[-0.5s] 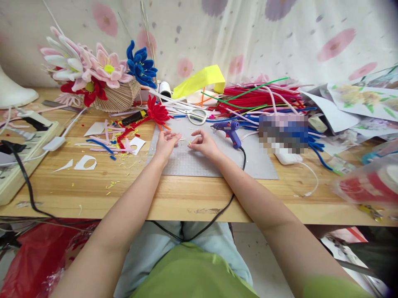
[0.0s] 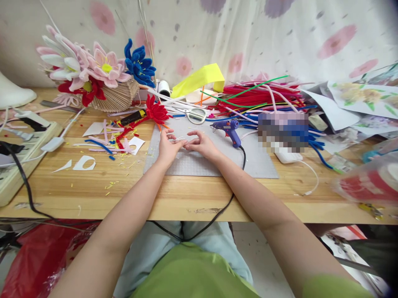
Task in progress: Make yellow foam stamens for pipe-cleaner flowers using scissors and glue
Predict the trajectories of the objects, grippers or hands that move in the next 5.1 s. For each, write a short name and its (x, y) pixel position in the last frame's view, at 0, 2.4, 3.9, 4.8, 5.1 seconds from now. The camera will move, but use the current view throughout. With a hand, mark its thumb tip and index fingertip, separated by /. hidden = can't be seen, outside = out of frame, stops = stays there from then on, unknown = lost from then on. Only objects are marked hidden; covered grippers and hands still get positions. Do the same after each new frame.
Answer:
thin white stamen with yellow foam tip: (186, 144) hidden hidden (176, 142) (176, 144)
left hand: (187, 141)/(172, 132) (192, 116)/(192, 116) (139, 129)/(133, 126) (177, 145)/(174, 143) (175, 147)/(175, 145)

